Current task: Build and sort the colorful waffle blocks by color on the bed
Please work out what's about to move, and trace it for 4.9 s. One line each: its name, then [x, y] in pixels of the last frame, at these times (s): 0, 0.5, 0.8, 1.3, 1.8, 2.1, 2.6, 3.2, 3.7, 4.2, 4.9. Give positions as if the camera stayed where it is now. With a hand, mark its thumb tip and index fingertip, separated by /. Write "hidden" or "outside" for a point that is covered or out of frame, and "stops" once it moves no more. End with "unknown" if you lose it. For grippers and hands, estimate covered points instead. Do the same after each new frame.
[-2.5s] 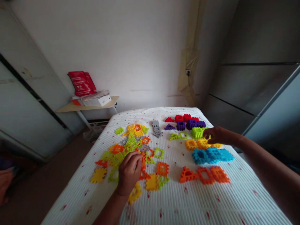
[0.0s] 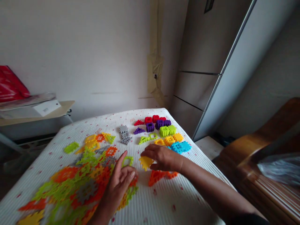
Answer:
yellow solid square block: [146, 162] [180, 134] [179, 135] [178, 136] stops
yellow lattice square block: [91, 140] [91, 140] [91, 140] [91, 140] [91, 140] [91, 140] [91, 141] [99, 156] [109, 171] [108, 174] [121, 181]
left hand: [132, 170]/[125, 154] [129, 168]/[127, 158] [128, 168]/[126, 159] [127, 167]/[126, 159] [112, 162]/[115, 157] [87, 147]/[90, 144] [96, 145]/[94, 140] [97, 158]/[99, 153] [102, 180]/[110, 168] [109, 180]/[105, 170] [118, 188]/[118, 171]
right hand: [151, 167]/[141, 155] [184, 137]/[177, 131] [182, 139]/[175, 132] [182, 140]/[174, 133] [178, 137]/[172, 131] [149, 172]/[143, 170] [134, 193]/[135, 200] [133, 202]/[135, 204] [132, 204]/[134, 208] [132, 205]/[135, 209] [130, 185]/[122, 172]

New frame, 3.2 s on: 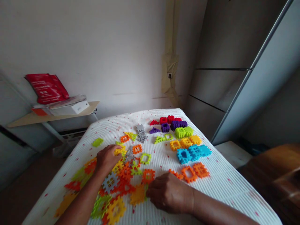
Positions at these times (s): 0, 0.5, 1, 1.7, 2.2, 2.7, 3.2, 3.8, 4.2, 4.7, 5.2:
yellow lattice square block: [120, 151] [129, 165] [128, 168] [141, 177] [159, 159] [190, 138] [187, 139] [187, 139] [186, 140] stops
left hand: [118, 153]/[120, 148] [123, 173]/[129, 163] [129, 174]/[126, 165] [137, 183]/[138, 167] [142, 183]/[137, 163] [141, 182]/[138, 165] [140, 182]/[139, 168] [138, 180]/[139, 169] [105, 156]/[109, 154] [117, 157]/[117, 149] [121, 153]/[118, 145]
right hand: [151, 199]/[153, 201] [151, 200]/[153, 205] [150, 202]/[153, 206] [148, 182]/[141, 169] [166, 165]/[159, 152] [194, 143]/[188, 134] [192, 144]/[185, 136] [191, 141]/[185, 135] [173, 155]/[168, 152] [157, 191]/[153, 190] [154, 189]/[149, 187]

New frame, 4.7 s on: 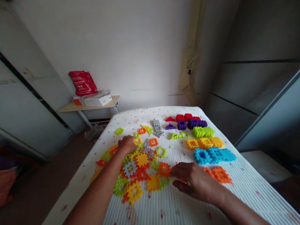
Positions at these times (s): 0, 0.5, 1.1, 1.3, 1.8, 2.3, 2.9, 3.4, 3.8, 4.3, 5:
yellow square block with round hole: [137, 142] [139, 139] [163, 158] [165, 159] [192, 136] [193, 141] stops
yellow solid square block: [142, 160] [142, 160] [142, 160] [142, 160] [142, 160] [142, 160] [142, 160] [142, 159] [143, 159] [154, 161] [156, 164]
left hand: [136, 147]/[135, 140] [139, 143]/[137, 136] [159, 162]/[162, 150] [162, 162]/[163, 151] [158, 163]/[155, 146] [151, 163]/[148, 149] [150, 162]/[148, 149] [137, 161]/[138, 154] [141, 163]/[139, 155] [151, 164]/[150, 159] [154, 165]/[145, 149]
right hand: [175, 183]/[170, 182] [171, 181]/[167, 178] [172, 165]/[164, 153] [172, 164]/[164, 153] [193, 143]/[186, 131] [198, 147]/[189, 136] [197, 147]/[188, 136] [194, 139]/[189, 132] [173, 161]/[165, 152] [162, 168]/[154, 157] [161, 170]/[152, 158]

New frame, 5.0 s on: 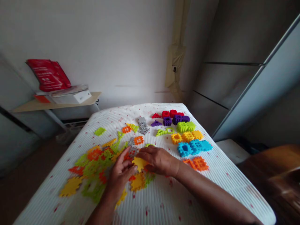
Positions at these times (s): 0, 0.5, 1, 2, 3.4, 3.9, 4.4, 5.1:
yellow solid square block: [140, 163] [192, 129] [197, 133] stops
yellow triangle block: [109, 143] [109, 143] [109, 143] [109, 143] [109, 144] [110, 142] [136, 141] [138, 155]
left hand: [137, 164]/[128, 148] [133, 159]/[124, 146] [132, 158]/[124, 148] [111, 156]/[111, 152] [99, 148]/[101, 145] [106, 143]/[109, 144] [131, 141]/[130, 136] [136, 149]/[132, 143]
right hand: [145, 168]/[136, 157] [195, 134]/[191, 123] [203, 137]/[197, 128] [190, 130]/[187, 121] [183, 136]/[177, 127] [190, 129]/[187, 121] [174, 132]/[168, 125] [143, 152]/[141, 151]

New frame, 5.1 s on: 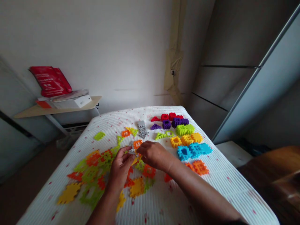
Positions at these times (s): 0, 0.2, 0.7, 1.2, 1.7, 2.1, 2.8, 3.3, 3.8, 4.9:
yellow triangle block: [136, 159] [137, 159] [156, 143] [163, 148] stops
orange square frame block: [149, 171] [149, 171] [149, 171] [149, 171] [149, 171] [147, 173] [148, 161] [140, 172] [137, 170] [192, 169]
left hand: [135, 154]/[131, 148] [136, 155]/[131, 148] [129, 152]/[126, 147] [126, 153]/[123, 148] [112, 161]/[115, 159] [131, 180]/[133, 178] [135, 183]/[138, 174] [134, 175]/[136, 175] [132, 175]/[131, 176] [127, 173]/[127, 171]
right hand: [141, 157]/[139, 156] [141, 156]/[139, 155] [160, 144]/[156, 140] [167, 146]/[164, 145] [164, 144]/[161, 143] [151, 177]/[150, 170] [152, 160]/[147, 160] [145, 170]/[138, 164] [140, 181]/[137, 167] [199, 175]/[191, 163]

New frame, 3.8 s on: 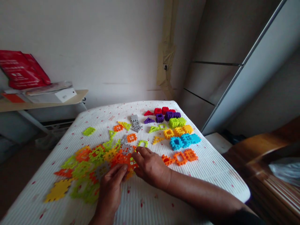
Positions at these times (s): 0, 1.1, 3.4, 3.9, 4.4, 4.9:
orange square frame block: [132, 161] [183, 157] [180, 159] stops
orange lattice square block: [120, 160] [120, 160] [122, 161] [116, 153] [114, 155] [110, 161]
left hand: [127, 166]/[126, 167] [122, 164]/[122, 163] [122, 162]/[125, 154] [115, 159]/[120, 151] [110, 160]/[116, 151] [107, 166]/[110, 158]
right hand: [135, 170]/[132, 158] [189, 161]/[183, 152] [156, 189]/[160, 197] [154, 195]/[160, 200] [148, 200]/[155, 202] [142, 204]/[148, 206]

